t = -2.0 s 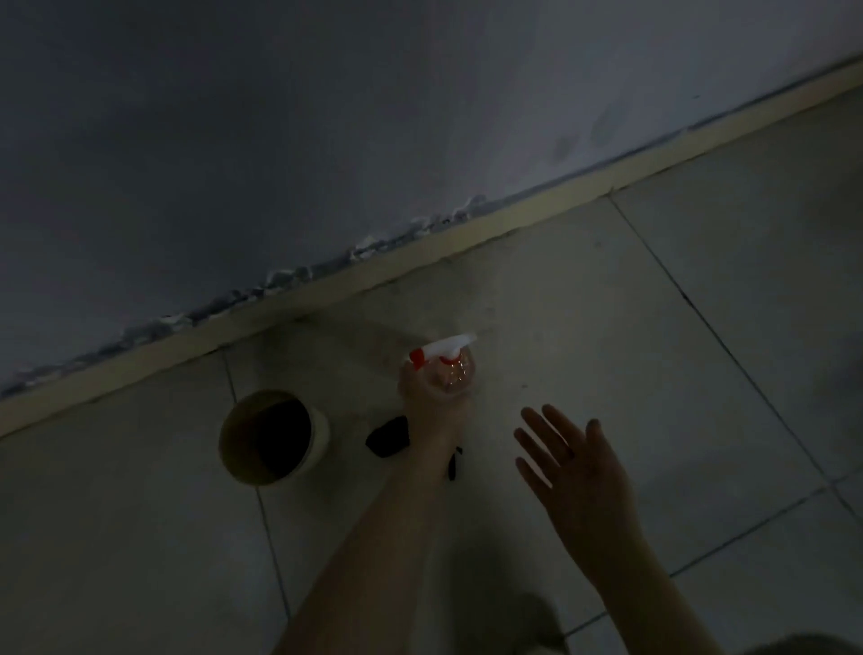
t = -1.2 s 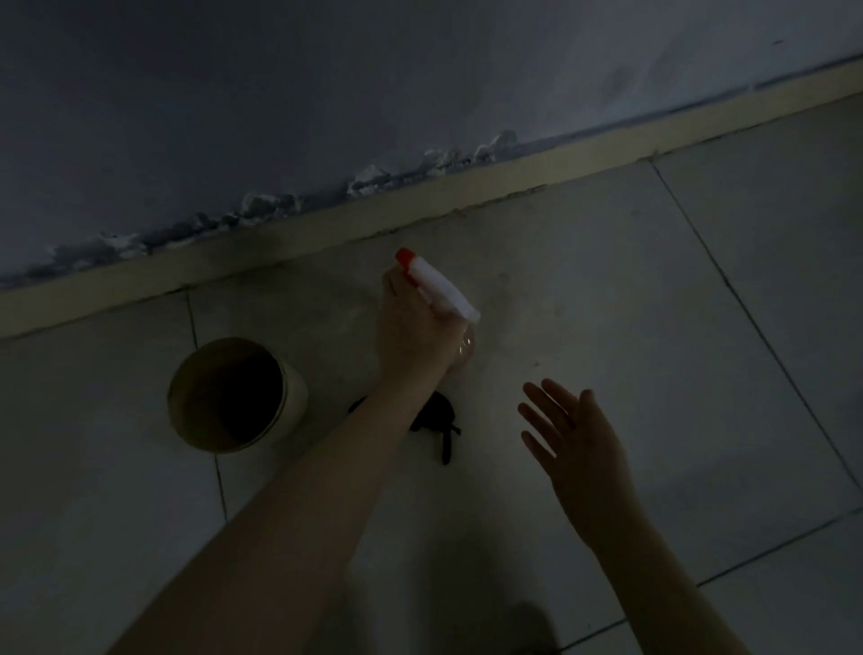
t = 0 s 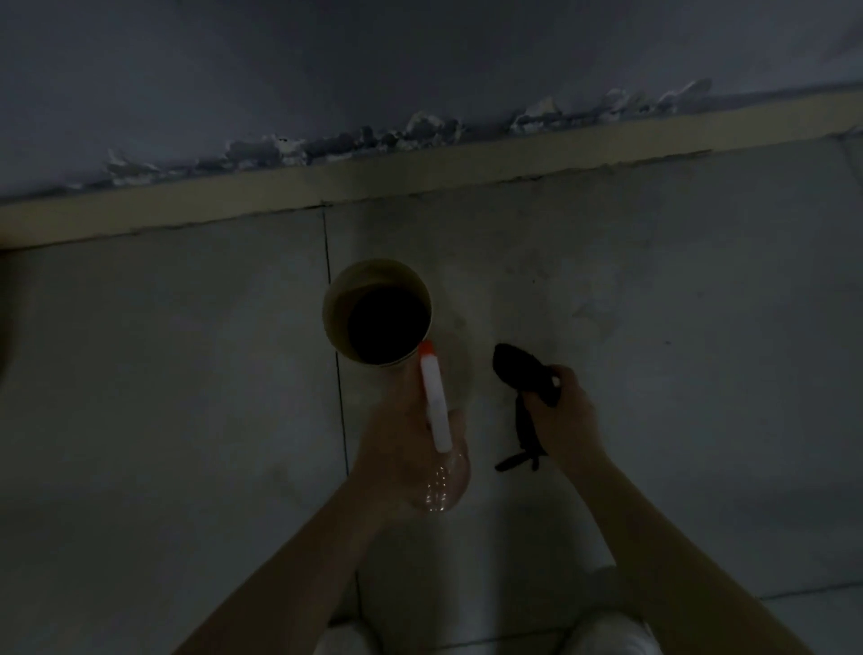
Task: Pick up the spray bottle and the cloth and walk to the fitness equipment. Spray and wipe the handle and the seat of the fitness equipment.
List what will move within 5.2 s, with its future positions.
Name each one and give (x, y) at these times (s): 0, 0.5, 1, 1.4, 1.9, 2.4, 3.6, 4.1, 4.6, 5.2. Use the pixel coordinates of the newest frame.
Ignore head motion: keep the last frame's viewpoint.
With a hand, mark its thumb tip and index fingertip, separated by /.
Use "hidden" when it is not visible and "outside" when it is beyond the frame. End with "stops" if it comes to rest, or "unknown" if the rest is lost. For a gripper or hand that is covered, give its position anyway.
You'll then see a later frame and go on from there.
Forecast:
pink spray bottle with white and red nozzle: (437, 446) (405, 650) hidden hidden hidden hidden hidden hidden hidden hidden
black cloth: (527, 392) (539, 468) hidden hidden hidden hidden hidden hidden hidden hidden
left hand: (472, 413)/(436, 361) (475, 569)/(434, 444) unknown
right hand: (530, 388)/(540, 369) (568, 474)/(558, 449) unknown

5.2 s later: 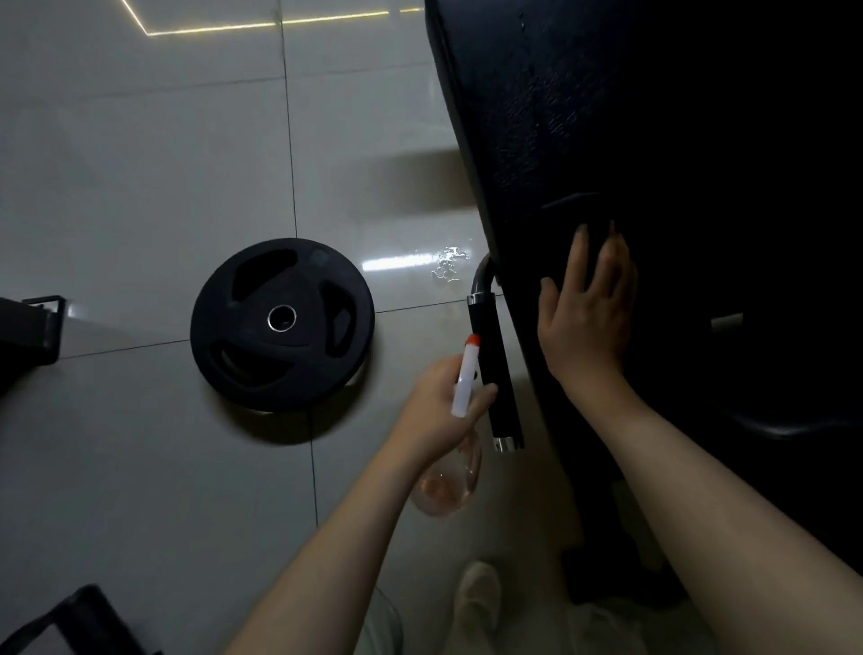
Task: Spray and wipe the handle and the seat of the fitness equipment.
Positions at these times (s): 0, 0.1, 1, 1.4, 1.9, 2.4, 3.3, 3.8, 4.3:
pink spray bottle with white and red nozzle: (452, 446) (449, 441) (434, 516) (421, 561) (412, 556) (374, 532) (372, 515) (359, 528) (348, 532)
black cloth: (573, 223) (571, 218) (595, 257) (585, 289) (565, 312) (474, 305) (488, 363) (482, 379) (489, 369)
left hand: (494, 384)/(480, 367) (498, 368)/(483, 358) (469, 446)/(465, 440) (471, 497)/(460, 500) (458, 492)/(451, 479) (418, 464)/(411, 460) (417, 451)/(413, 445) (405, 464)/(404, 456) (393, 471)/(401, 462)
right hand: (551, 276)/(589, 229) (551, 275)/(586, 230) (554, 290)/(579, 251) (552, 321)/(568, 307) (557, 353)/(565, 324) (492, 349)/(479, 308) (509, 424)/(495, 375) (508, 432)/(487, 393) (498, 437)/(487, 419)

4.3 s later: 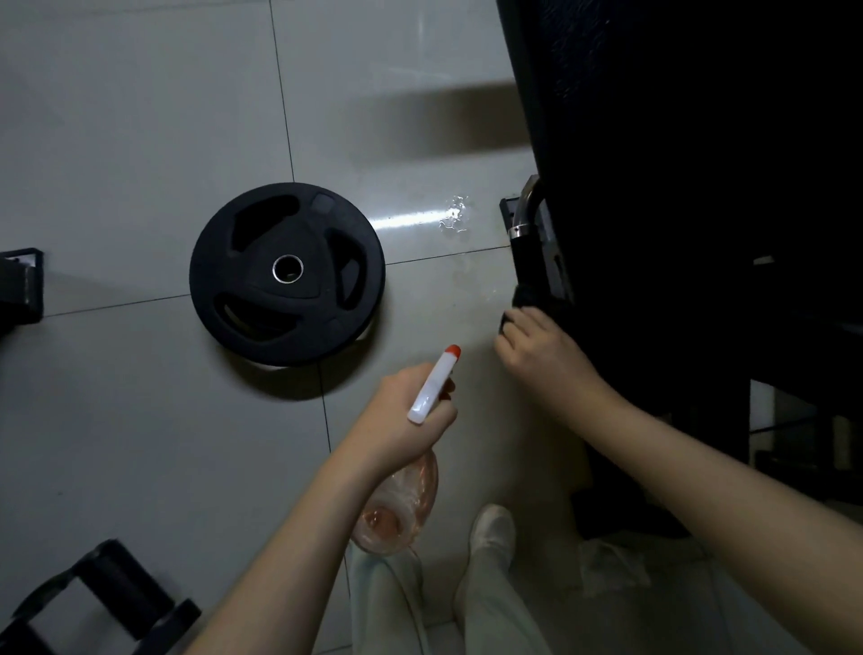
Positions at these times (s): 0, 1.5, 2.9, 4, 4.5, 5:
pink spray bottle with white and red nozzle: (406, 466) (420, 480) (406, 472) (429, 431) (432, 416) (463, 412)
black cloth: (529, 305) (545, 385) (526, 293) (526, 297) (522, 325) (558, 352)
left hand: (450, 403)/(452, 396) (466, 422)/(467, 413) (452, 413)/(455, 404) (453, 380)/(455, 345) (453, 369)/(455, 339) (487, 374)/(482, 333)
right hand: (539, 374)/(527, 356) (555, 377)/(550, 361) (548, 334)/(542, 296) (537, 343)/(533, 291) (539, 373)/(524, 331) (581, 376)/(556, 338)

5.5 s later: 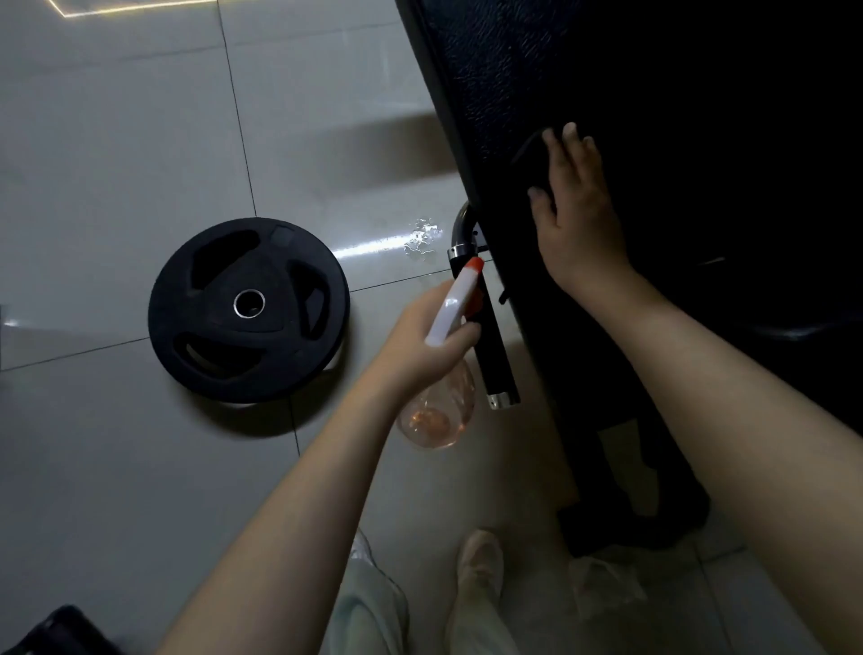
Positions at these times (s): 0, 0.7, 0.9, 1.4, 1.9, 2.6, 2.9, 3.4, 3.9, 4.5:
pink spray bottle with white and red nozzle: (444, 375) (448, 453) (446, 475) (400, 448) (395, 457) (400, 461) (407, 465) (400, 438) (391, 355) (391, 293)
black cloth: (539, 165) (536, 189) (535, 208) (472, 202) (509, 259) (530, 344) (543, 378) (520, 324) (494, 197) (505, 93)
left hand: (480, 324)/(478, 303) (494, 414)/(498, 395) (498, 434)/(494, 416) (440, 400)/(445, 375) (435, 402)/(438, 376) (445, 412)/(449, 386) (453, 416)/(455, 388) (449, 389)/(451, 362) (430, 305)/(438, 289) (435, 239)/(437, 240)
right hand: (536, 182)/(553, 125) (539, 205)/(548, 151) (538, 228)/(543, 177) (487, 258)/(474, 221) (491, 323)/(492, 286) (540, 415)/(519, 369) (549, 429)/(541, 408) (543, 392)/(524, 350) (490, 222)/(474, 210) (517, 126)/(520, 72)

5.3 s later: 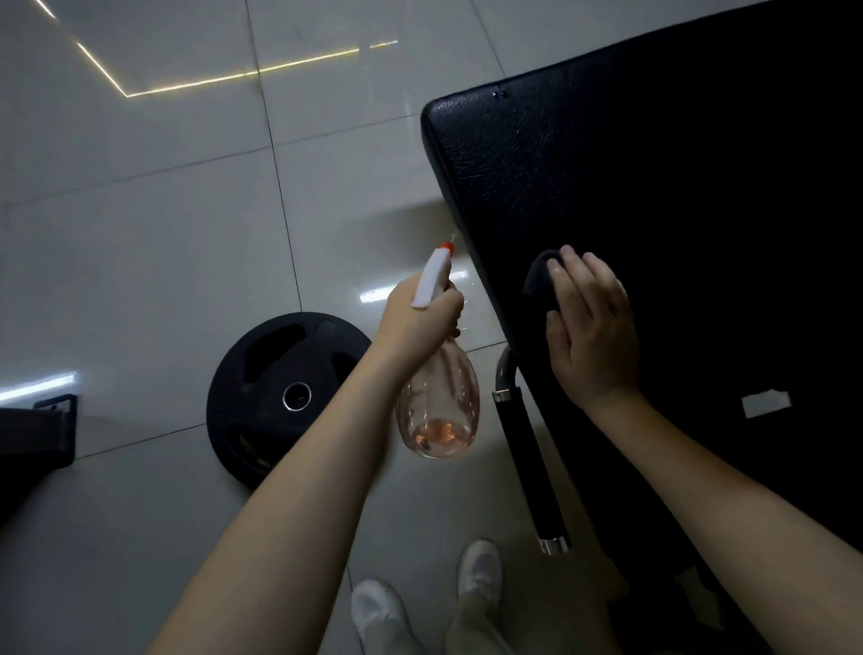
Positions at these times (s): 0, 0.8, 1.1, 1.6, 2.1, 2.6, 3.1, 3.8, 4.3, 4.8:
pink spray bottle with white and red nozzle: (437, 362) (394, 386) (388, 396) (392, 370) (399, 320) (379, 310) (360, 335) (362, 364) (425, 298) (449, 259)
black cloth: (543, 274) (503, 249) (519, 322) (525, 256) (509, 169) (453, 115) (464, 102) (517, 258) (590, 174) (716, 175)
left hand: (449, 294)/(466, 281) (410, 324)/(411, 319) (405, 333)/(408, 328) (411, 306)/(416, 301) (419, 251)/(422, 220) (397, 246)/(411, 231) (383, 272)/(391, 261) (397, 295)/(404, 286) (460, 217)/(472, 217) (506, 185)/(495, 185)
right hand: (554, 303)/(556, 258) (489, 320)/(501, 311) (496, 367)/(493, 344) (488, 302)/(480, 287) (509, 205)/(517, 160) (464, 128)/(465, 89) (427, 166)/(429, 162) (493, 285)/(482, 290) (594, 218)/(599, 165) (714, 201)/(738, 156)

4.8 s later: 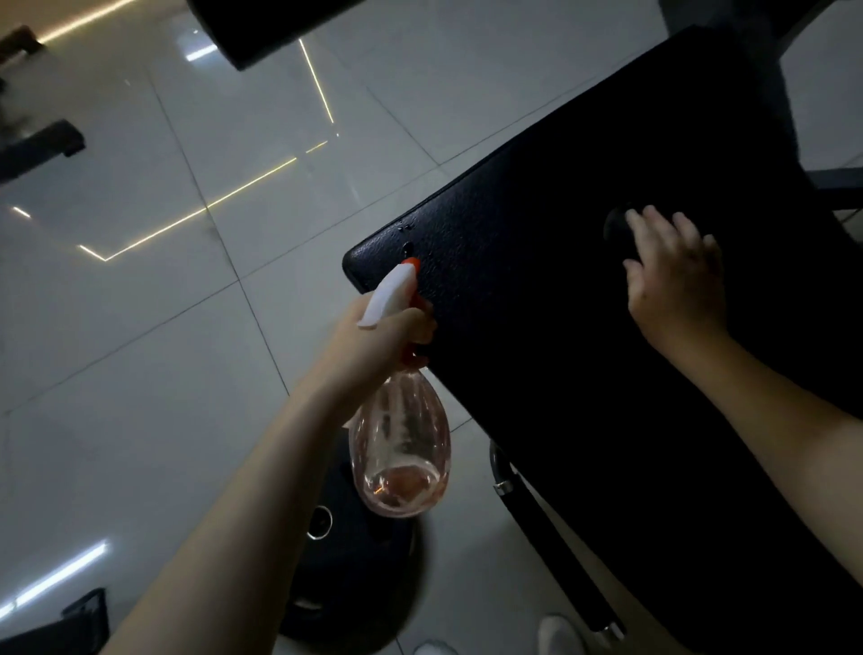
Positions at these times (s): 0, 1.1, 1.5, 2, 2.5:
pink spray bottle with white and red nozzle: (399, 402) (572, 242) (598, 206) (604, 172) (625, 163)
black cloth: (622, 232) (646, 234) (650, 231) (649, 238) (682, 194)
left hand: (427, 323)/(421, 319) (618, 155)/(649, 143) (654, 131)/(667, 135) (646, 80)/(643, 89) (657, 112)/(646, 110)
right hand: (628, 257)/(634, 210) (647, 260)/(661, 220) (645, 262)/(663, 221) (645, 262)/(661, 223) (683, 215)/(706, 181)

